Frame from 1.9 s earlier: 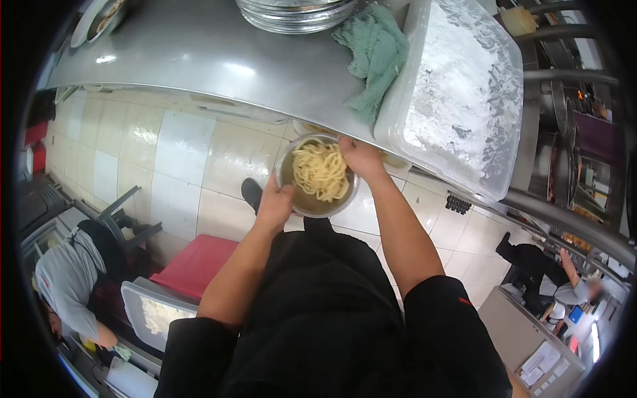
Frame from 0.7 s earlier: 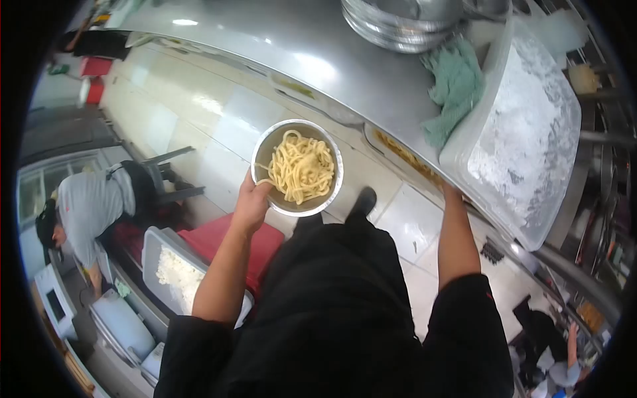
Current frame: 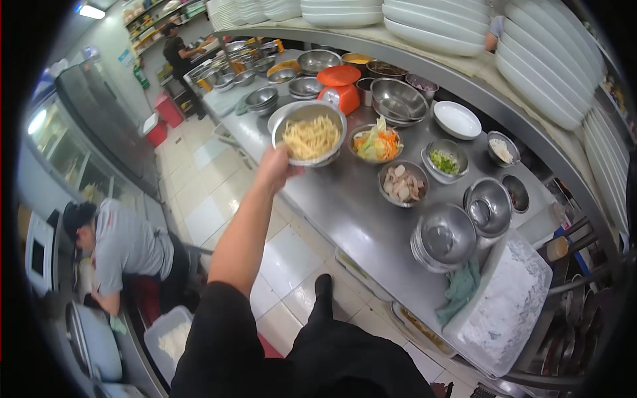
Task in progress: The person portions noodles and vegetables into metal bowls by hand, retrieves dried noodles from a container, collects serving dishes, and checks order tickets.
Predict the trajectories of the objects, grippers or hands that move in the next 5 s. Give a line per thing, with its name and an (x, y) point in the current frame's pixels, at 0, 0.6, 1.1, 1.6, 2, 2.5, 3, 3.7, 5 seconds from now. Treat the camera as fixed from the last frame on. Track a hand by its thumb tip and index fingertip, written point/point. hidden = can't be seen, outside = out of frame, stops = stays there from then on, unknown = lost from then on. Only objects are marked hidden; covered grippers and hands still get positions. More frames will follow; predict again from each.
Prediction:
metal bowl of thick noodles: (309, 133) (333, 74) (335, 73) (337, 76) (336, 148) (341, 193) (343, 193) (344, 194) (317, 77)
handful of thick noodles: hidden hidden hidden hidden hidden (328, 161) (342, 129) (491, 377) hidden
left hand: (289, 151)/(294, 143) (318, 70)/(321, 74) (315, 67)/(319, 73) (320, 71)/(322, 71) (305, 131)/(317, 122) (313, 181)/(321, 174) (337, 178)/(342, 155) (331, 182)/(349, 176) (296, 85)/(301, 83)
right hand: (423, 393)/(429, 388) (374, 327)/(379, 332) (367, 349)/(371, 353) (358, 320)/(361, 329) (324, 147)/(323, 137) (328, 166)/(333, 158) (354, 115)/(345, 122) (536, 388)/(525, 384) (435, 377)/(434, 386)

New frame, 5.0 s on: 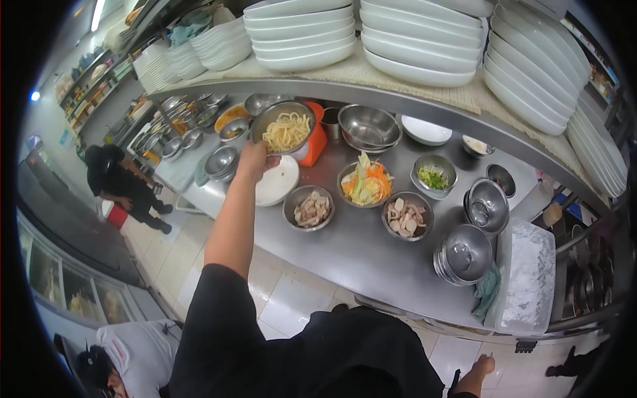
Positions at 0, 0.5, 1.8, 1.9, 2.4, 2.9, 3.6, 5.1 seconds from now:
metal bowl of thick noodles: (284, 128) (296, 115) (346, 240) (353, 244) (356, 237) stops
metal bowl for cabbage and carrots: (488, 206) (488, 206) (488, 206) (488, 206) (485, 204) (498, 197) (328, 350) (351, 333)
left hand: (266, 146)/(269, 140) (281, 116)/(286, 118) (323, 250)/(323, 224) (334, 256)/(327, 239) (350, 350)/(346, 344) (337, 386)/(334, 379) (325, 367)/(318, 361) (346, 347)/(338, 340)
right hand: (485, 356)/(487, 362) (458, 397)/outside (454, 342)/(461, 341) (445, 351)/(446, 352) (491, 238)/(490, 232) (494, 221)/(501, 218) (349, 358)/(339, 350) (409, 267)/(415, 255)

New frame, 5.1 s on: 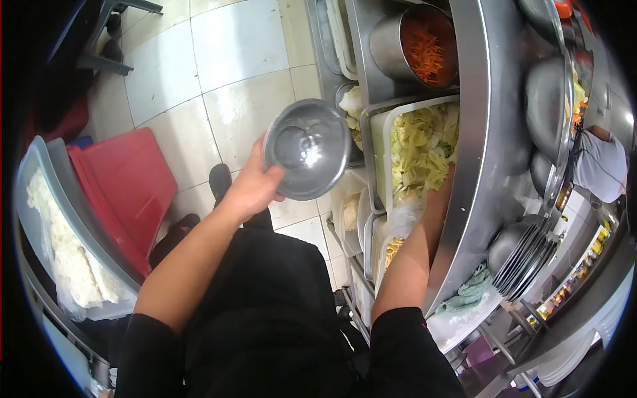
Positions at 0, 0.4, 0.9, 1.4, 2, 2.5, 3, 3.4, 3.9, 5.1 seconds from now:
metal bowl for cabbage and carrots: (307, 149) (341, 157) (330, 156) (313, 149) (319, 86) (285, 82) (304, 63) (309, 56) (332, 45) (351, 15)
handful of chopped cabbage: (436, 171) (378, 165) (329, 159) (311, 151) (307, 86) (281, 86) (299, 66) (304, 59) (336, 48) hidden
handful of shredded carrots: hidden hidden hidden hidden hidden hidden (426, 51) (432, 74) (317, 37) (328, 2)
left hand: (279, 168)/(271, 138) (316, 180)/(300, 144) (295, 164)/(297, 143) (280, 164)/(279, 142) (279, 91)/(282, 71) (248, 95)/(252, 81) (267, 72)/(269, 60) (276, 64)/(277, 56) (294, 50)/(297, 42) (295, 13)/(308, 5)
right hand: (444, 166)/(456, 164) (376, 160)/(385, 147) (380, 157)/(386, 139) (423, 164)/(432, 157) (320, 102)/(332, 68) (409, 51)/(422, 44) (420, 48)/(427, 42) (439, 78)/(448, 69) (413, 42)/(421, 43) (330, 16)/outside

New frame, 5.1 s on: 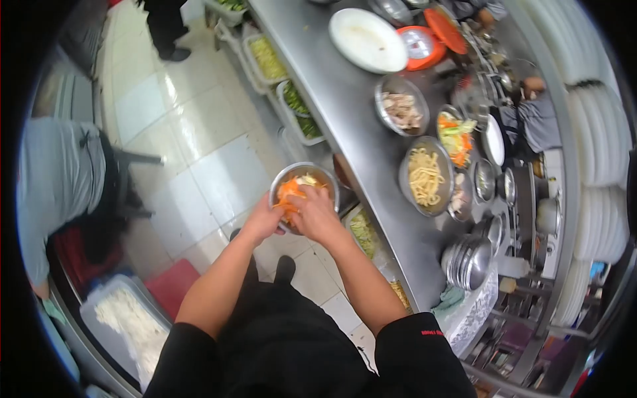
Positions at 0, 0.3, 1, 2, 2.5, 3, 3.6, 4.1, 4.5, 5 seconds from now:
metal bowl of thick noodles: (426, 176) (426, 176) (428, 181) (431, 185) stops
metal bowl for cabbage and carrots: (304, 196) (319, 198) (343, 138) (261, 221) (268, 246) (317, 235) (300, 129) (372, 117) (397, 104) (402, 111)
metal bowl of sliced meat: (401, 105) (401, 105) (401, 105) (401, 105) (401, 105) (401, 105) (398, 105) (401, 98) (411, 86) (411, 86)
handful of shredded carrots: (292, 193) (304, 196) (328, 140) (255, 225) (261, 248) (309, 242) (292, 145) (366, 124) (390, 113) (397, 115)
left hand: (281, 208)/(283, 195) (286, 216)/(295, 196) (314, 154)/(318, 140) (242, 237)/(240, 224) (253, 259)/(250, 247) (295, 247)/(293, 228) (266, 149)/(267, 120) (365, 103)/(361, 97) (380, 100)/(368, 100) (426, 188)/(408, 180)
right hand: (296, 211)/(294, 199) (323, 222)/(325, 202) (434, 209)/(429, 210) (357, 236)/(362, 230) (379, 227)/(380, 224) (324, 261)/(326, 243) (399, 118)/(392, 124) (419, 127)/(407, 129) (345, 246)/(352, 251) (362, 287)/(371, 275)

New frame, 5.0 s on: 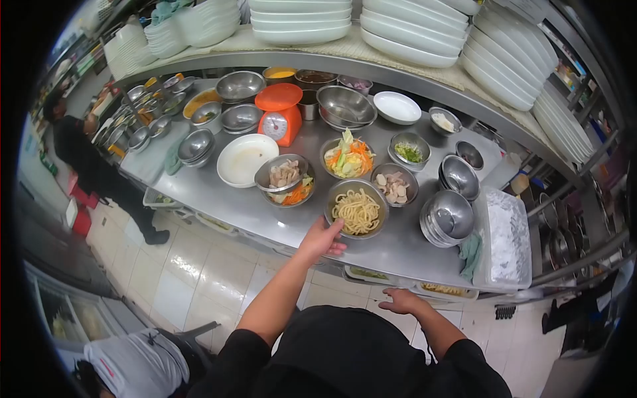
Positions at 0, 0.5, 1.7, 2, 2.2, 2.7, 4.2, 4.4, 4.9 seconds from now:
metal bowl of thick noodles: (356, 209) (332, 211) stops
sheet of dried noodles: hidden hidden (410, 290) (410, 290) (410, 290) (409, 296) (429, 326) (419, 331) (406, 347)
left hand: (339, 223)/(334, 224) (330, 238)/(325, 240) (402, 324)/(395, 324) (410, 301)/(407, 304) (406, 307)/(405, 309) (408, 307)/(404, 308) (422, 325)/(422, 322) (415, 333)/(415, 329) (401, 355)/(403, 350)
right hand: (381, 307)/(387, 292) (407, 309)/(406, 297) (421, 319)/(425, 311) (423, 302)/(425, 298) (425, 299)/(427, 290) (421, 298)/(429, 296) (434, 319)/(433, 317) (437, 312)/(435, 314) (412, 302)/(409, 306)

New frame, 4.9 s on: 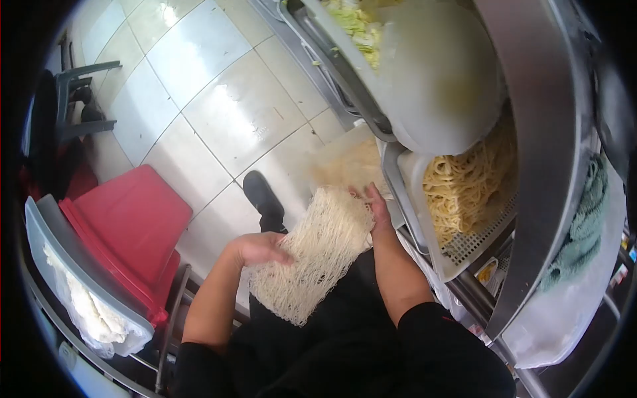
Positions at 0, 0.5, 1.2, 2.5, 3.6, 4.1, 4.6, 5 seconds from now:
sheet of dried noodles: (311, 254) (274, 215) (298, 188) (159, 126) hidden hidden hidden hidden
translucent dried-noodle container: (348, 169) (355, 178) (373, 176) (373, 176) hidden hidden hidden hidden
left hand: (293, 264)/(301, 253) (257, 245)/(261, 229) (306, 220)/(304, 206) (128, 219)/(151, 158) unknown
right hand: (371, 184)/(359, 184) (361, 208)/(358, 217) (308, 231)/(309, 208) (344, 165)/(342, 167) unknown

